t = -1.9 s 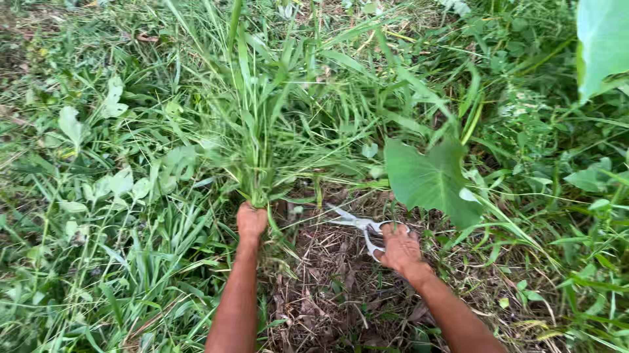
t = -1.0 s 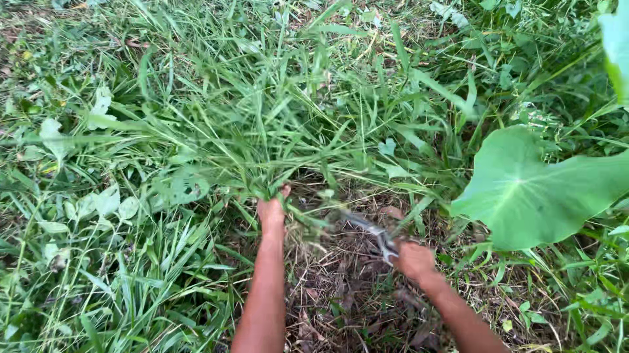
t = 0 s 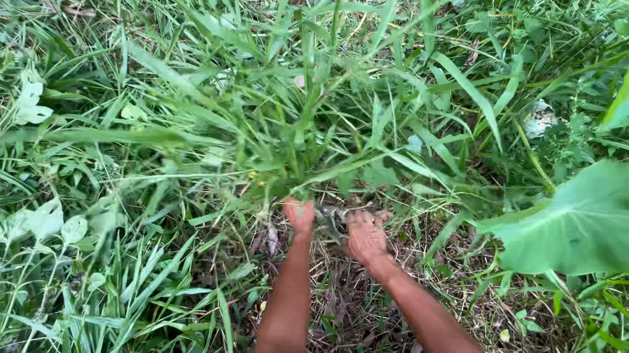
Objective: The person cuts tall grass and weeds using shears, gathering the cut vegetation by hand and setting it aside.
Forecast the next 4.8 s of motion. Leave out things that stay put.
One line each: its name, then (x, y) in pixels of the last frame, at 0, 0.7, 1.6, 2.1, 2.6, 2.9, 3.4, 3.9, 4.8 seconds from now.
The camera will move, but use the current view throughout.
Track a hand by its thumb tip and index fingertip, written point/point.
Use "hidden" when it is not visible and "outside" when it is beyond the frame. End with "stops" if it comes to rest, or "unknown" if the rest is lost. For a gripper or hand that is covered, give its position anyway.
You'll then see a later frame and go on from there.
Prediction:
silver metal shears: (332, 220) (338, 198) (375, 214) (383, 229) (336, 240) (313, 241) (330, 216) (341, 217) (362, 218)
large bunch of long grass: (285, 147) (269, 158) (257, 168) (261, 167) (245, 180) (176, 180) (195, 165) (255, 149) (221, 152)
left hand: (312, 194)/(292, 190) (293, 193)/(291, 197) (301, 213)/(292, 211) (303, 210)/(306, 204) (287, 223)/(288, 222) (213, 214)/(214, 209) (246, 214)/(239, 207) (296, 195)/(290, 187) (270, 195)/(259, 186)
right hand: (341, 240)/(348, 213) (337, 223)/(335, 204) (391, 244)/(401, 221) (398, 261)/(407, 233) (352, 257)/(348, 237) (335, 268)/(338, 249) (346, 245)/(359, 214) (324, 232)/(327, 208) (364, 234)/(383, 213)

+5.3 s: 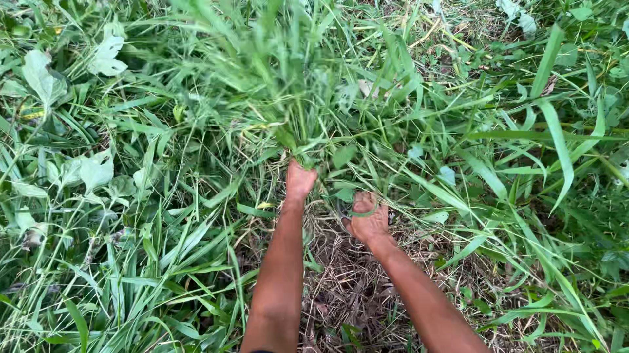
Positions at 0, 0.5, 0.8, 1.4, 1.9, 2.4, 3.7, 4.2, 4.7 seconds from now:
silver metal shears: (365, 214) (351, 207) (342, 203) (303, 217) (349, 238) (322, 246) (305, 237) (248, 294) outside
large bunch of long grass: (285, 103) (256, 136) (204, 133) (213, 154) (218, 174) (188, 200) (184, 224) (144, 263) outside
left hand: (319, 164)/(310, 154) (292, 180)/(281, 178) (248, 180)/(238, 176) (258, 204)/(259, 202) (260, 214)/(259, 214) (229, 230)/(235, 230) (235, 274)/(230, 264) (217, 297)/(215, 291) outside
right hand: (346, 225)/(357, 202) (339, 225)/(338, 224) (351, 234)/(364, 213) (308, 241)/(313, 223) (355, 275)/(371, 254) (335, 272)/(337, 270) (320, 196)/(311, 210) (240, 274)/(239, 296) outside

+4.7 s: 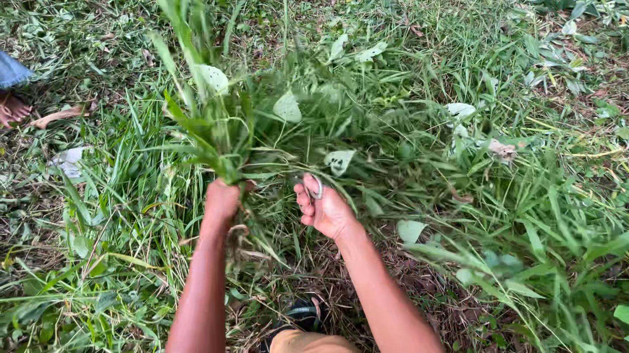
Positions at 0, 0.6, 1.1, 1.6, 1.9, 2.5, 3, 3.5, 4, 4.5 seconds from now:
silver metal shears: (313, 189) (333, 219) (359, 202) (350, 211) (357, 214) (414, 264) (385, 246) (411, 213) (420, 217) (424, 213)
large bunch of long grass: (221, 132) (266, 177) (210, 152) (262, 162) (261, 175) (261, 175) (261, 175) hidden hidden hidden
left hand: (251, 188)/(250, 184) (264, 233)/(263, 231) (202, 198)/(204, 206) (261, 209)/(226, 191) (243, 221)/(224, 202) (341, 215)/(334, 213) (371, 200)/(349, 214) (391, 160)/(395, 164) (382, 156)/(377, 155) (429, 189)/(426, 174)
right hand: (308, 178)/(301, 192) (334, 209)/(330, 218) (354, 188)/(347, 196) (347, 203)/(345, 208) (352, 206)/(347, 215) (415, 252)/(407, 265) (397, 252)/(378, 264) (411, 206)/(408, 221) (417, 221)/(426, 234) (417, 240)/(442, 236)

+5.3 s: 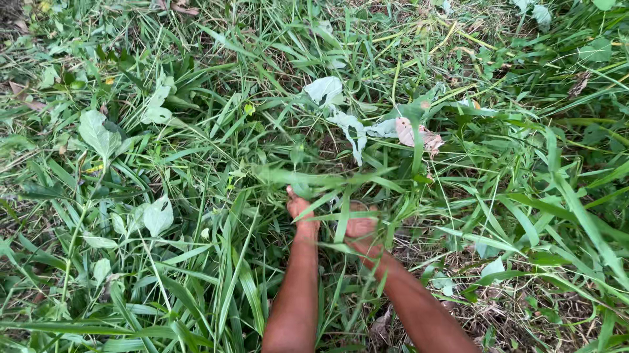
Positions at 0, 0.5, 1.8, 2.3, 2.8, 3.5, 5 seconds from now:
silver metal shears: (335, 205) (348, 215) (412, 279) outside outside hidden hidden
small bunch of grass blades: (314, 181) (307, 189) (341, 235) (563, 282) outside outside outside
left hand: (288, 187)/(301, 183) (269, 189)/(282, 191) (337, 255)/(341, 254) (589, 320)/(567, 314) outside outside outside
right hand: (347, 228)/(350, 216) (364, 245)/(369, 235) (425, 307)/(433, 292) outside outside outside outside

